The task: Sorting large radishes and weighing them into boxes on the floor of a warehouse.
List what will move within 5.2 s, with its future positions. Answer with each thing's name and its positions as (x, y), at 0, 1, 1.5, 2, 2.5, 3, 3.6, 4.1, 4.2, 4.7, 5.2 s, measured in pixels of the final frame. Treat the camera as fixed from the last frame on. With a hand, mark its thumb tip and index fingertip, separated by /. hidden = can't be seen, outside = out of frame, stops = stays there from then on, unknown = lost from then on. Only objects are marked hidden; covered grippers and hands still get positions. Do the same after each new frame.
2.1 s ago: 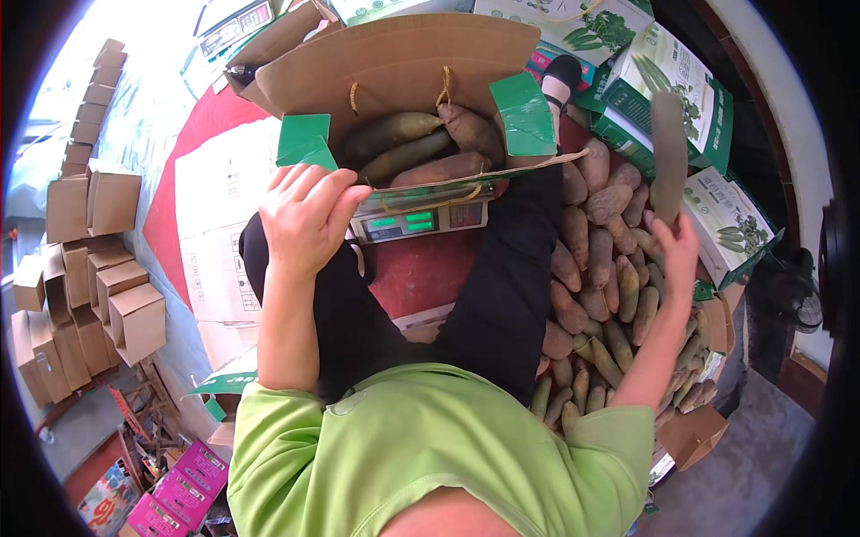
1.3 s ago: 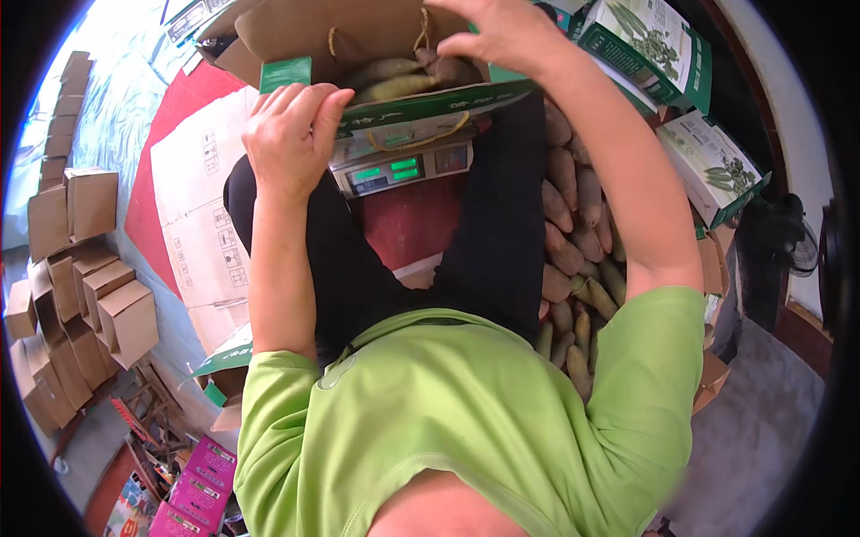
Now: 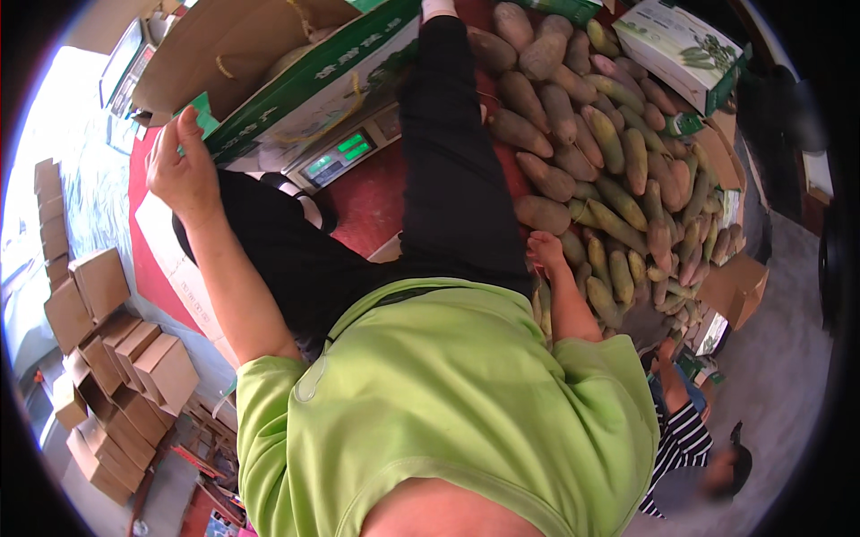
green and white cardboard radish box: (282, 81) (295, 62) (253, 48) (225, 50) (149, 87) (106, 243) (221, 341) (217, 350) (187, 359) stops
left hand: (188, 110)/(191, 112) (192, 113)/(194, 118) (256, 120)/(238, 116) (245, 132)/(247, 129) (164, 168)/(160, 170) (139, 317)/(140, 318) (226, 392)/(226, 385) (168, 320)/(170, 315) (168, 279)/(171, 267) (285, 117)/(291, 112) (286, 122)/(289, 117)
right hand: (528, 241)/(529, 234) (536, 213)/(537, 213) outside outside outside (122, 156)/(123, 147) (194, 299)/(195, 286) (342, 28)/(343, 26) (441, 40)/(441, 46) (547, 106)/(544, 106) (598, 30)/(598, 29)

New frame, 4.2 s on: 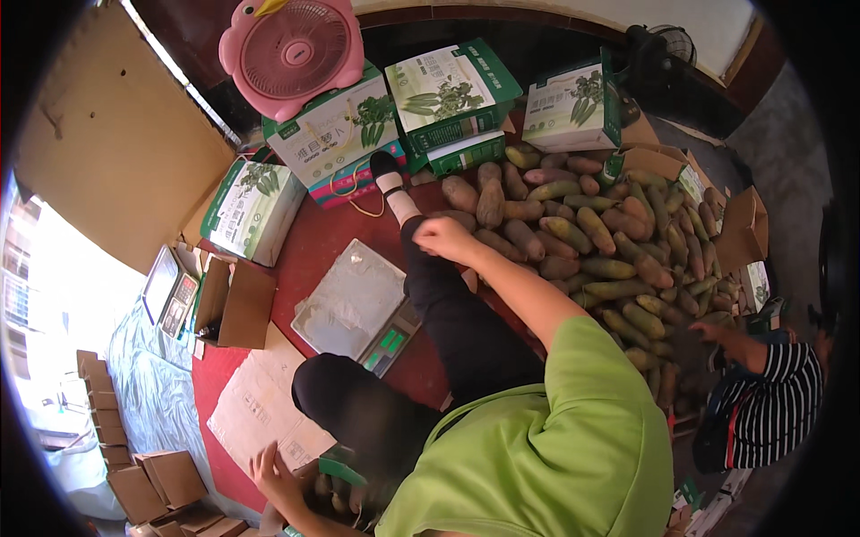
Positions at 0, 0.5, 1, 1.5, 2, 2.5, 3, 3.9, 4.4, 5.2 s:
green and white cardboard radish box: (450, 89) (450, 89) (450, 89) (448, 91) (462, 107) (523, 202) (508, 171) (289, 273) (312, 282) (320, 285)
left hand: (275, 454)/(276, 446) (340, 328)/(342, 324) (339, 332)/(339, 328) (337, 339)/(338, 335) (341, 339)/(340, 333) (345, 338)/(343, 331) (342, 338)/(341, 331) (329, 343)/(310, 314) (299, 331)/(276, 315) (300, 342)/(297, 332)
right hand: (417, 241)/(420, 244) (512, 241)/(511, 242) (512, 157)/(512, 155) (497, 100)/(503, 103) (515, 128)/(513, 124) (603, 210)/(615, 204) (567, 117)/(574, 125) (358, 218)/(360, 222) (390, 229)/(385, 228) (458, 254)/(453, 247)

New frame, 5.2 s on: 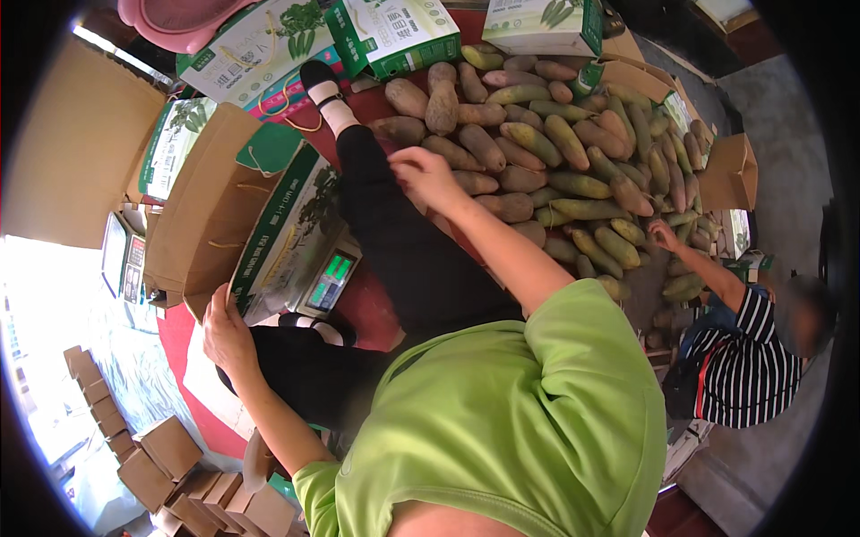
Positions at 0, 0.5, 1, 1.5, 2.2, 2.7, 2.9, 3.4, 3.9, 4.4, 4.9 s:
green and white cardboard radish box: (249, 222) (256, 222) (257, 215) (251, 222) (255, 220) (251, 217) (242, 212) (236, 215) (238, 222) (228, 207) (229, 204)
thick brownish radish: (473, 183) (473, 183) (473, 183) (461, 179) (477, 177) (458, 182) (473, 163) (403, 70) (163, 201) hidden hidden
left hand: (227, 296)/(225, 285) (224, 293)/(219, 289) (221, 291)/(215, 288) (219, 297)/(215, 294) (216, 303)/(212, 299) (220, 299)/(218, 293) (228, 297)/(224, 293) stops
right hand: (398, 168)/(392, 160) (536, 274)/(536, 274) (486, 253)/(484, 250) (466, 206)/(466, 195) (447, 207)/(439, 196) (467, 203)/(455, 179) (475, 190)/(485, 155) (431, 91)/(460, 43) (195, 239)/(162, 182) (251, 260)/(239, 252) (239, 262)/(230, 255)

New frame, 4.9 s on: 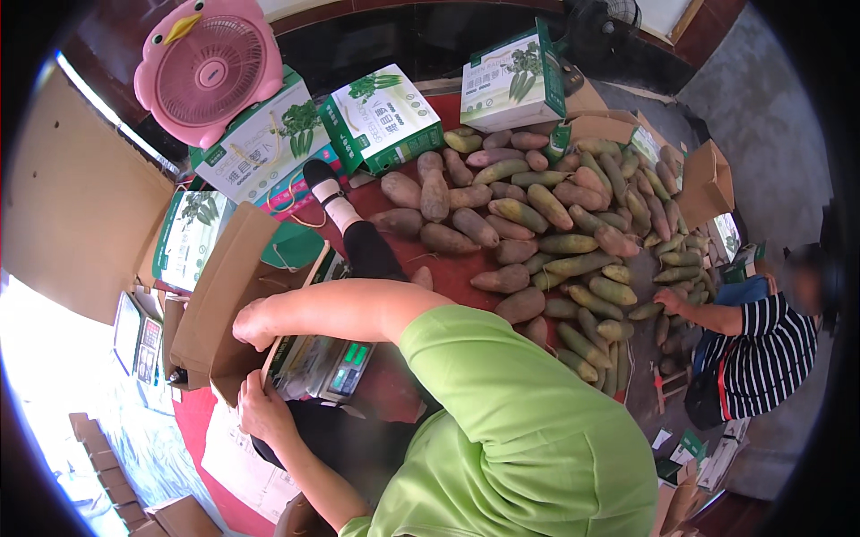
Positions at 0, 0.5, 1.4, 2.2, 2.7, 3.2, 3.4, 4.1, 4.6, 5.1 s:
green and white cardboard radish box: (255, 295) (261, 307) (276, 310) (279, 309) (275, 310) (271, 310) (269, 311) (264, 330) (261, 321) (279, 308)
thick reddish-brown radish: (617, 242) (617, 242) (617, 242) (620, 245) (619, 248) (563, 245) (532, 230) (219, 287) hidden hidden
left hand: (265, 381)/(260, 374) (261, 379)/(255, 373) (254, 380)/(246, 372) (251, 380)/(243, 372) (255, 381)/(247, 376) (257, 384)/(251, 379) (262, 379)/(256, 372) (267, 384)/(262, 375) (261, 379)/(255, 373) (258, 377)/(250, 372)
right hand: (266, 349)/(256, 343) (252, 321)/(239, 308) (447, 261)/(446, 251) (604, 241)/(606, 218) (605, 240)/(604, 232) (562, 261)/(573, 235) (526, 247)/(539, 217) (241, 312)/(213, 260) (260, 321)/(245, 303) (506, 282)/(508, 275)

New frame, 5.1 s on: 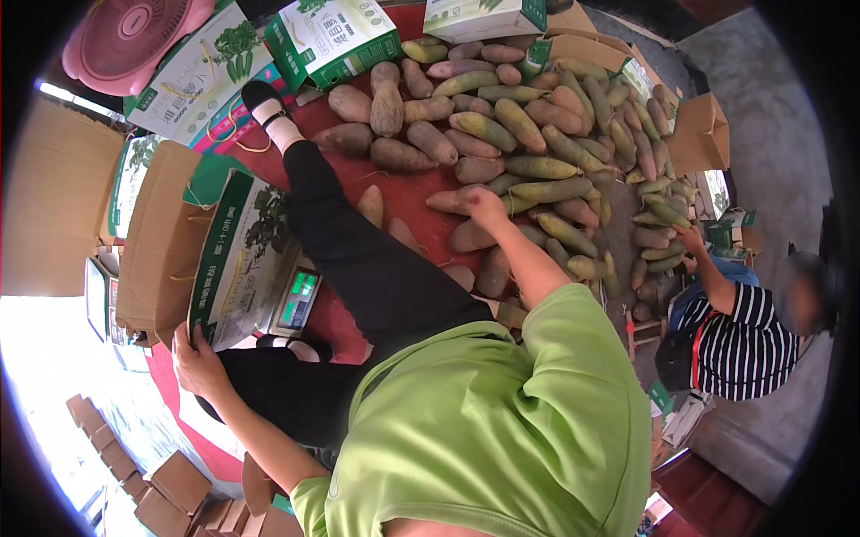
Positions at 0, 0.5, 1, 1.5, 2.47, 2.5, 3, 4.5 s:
green and white cardboard radish box: (208, 248) (207, 250) (203, 247) (208, 262) (201, 274) (201, 274) (191, 274) (209, 266)
long green radish: (551, 191) (551, 191) (553, 193) (549, 198) (307, 89) (282, 92) hidden hidden
right hand: (466, 204)/(468, 196) (514, 206)/(513, 192) (522, 208)/(518, 200) (529, 213)/(522, 207) (371, 41)/(371, 10) (333, 28)/outside (174, 270)/(158, 249) (517, 287)/(535, 270)

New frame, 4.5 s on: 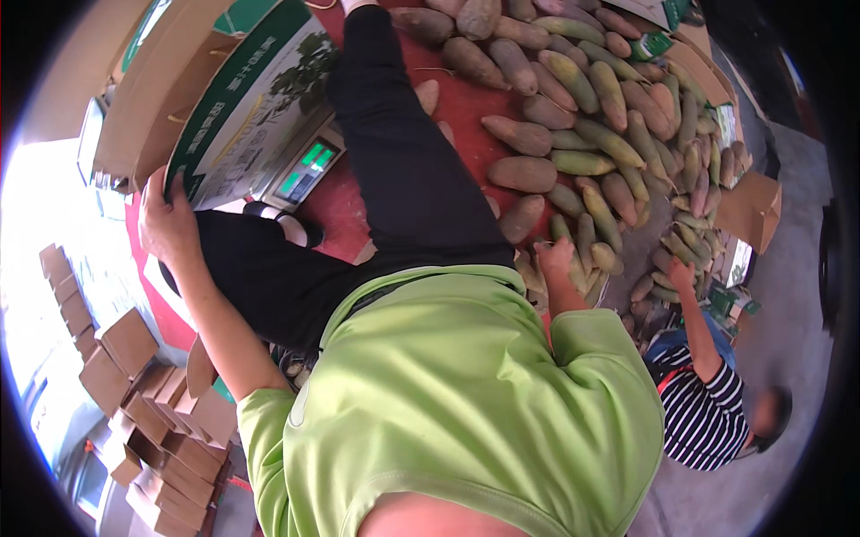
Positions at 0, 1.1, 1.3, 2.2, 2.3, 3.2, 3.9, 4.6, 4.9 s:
small green radish: (560, 234) (556, 72) outside hidden hidden hidden hidden hidden hidden
long pale green radish: hidden hidden hidden hidden hidden hidden (535, 256) (568, 174) outside
right hand: (534, 243)/(558, 236) (565, 87)/(559, 105) outside (258, 13)/(253, 10) outside (531, 237)/(534, 237) (543, 237)/(541, 242) (584, 161)/(597, 153) outside

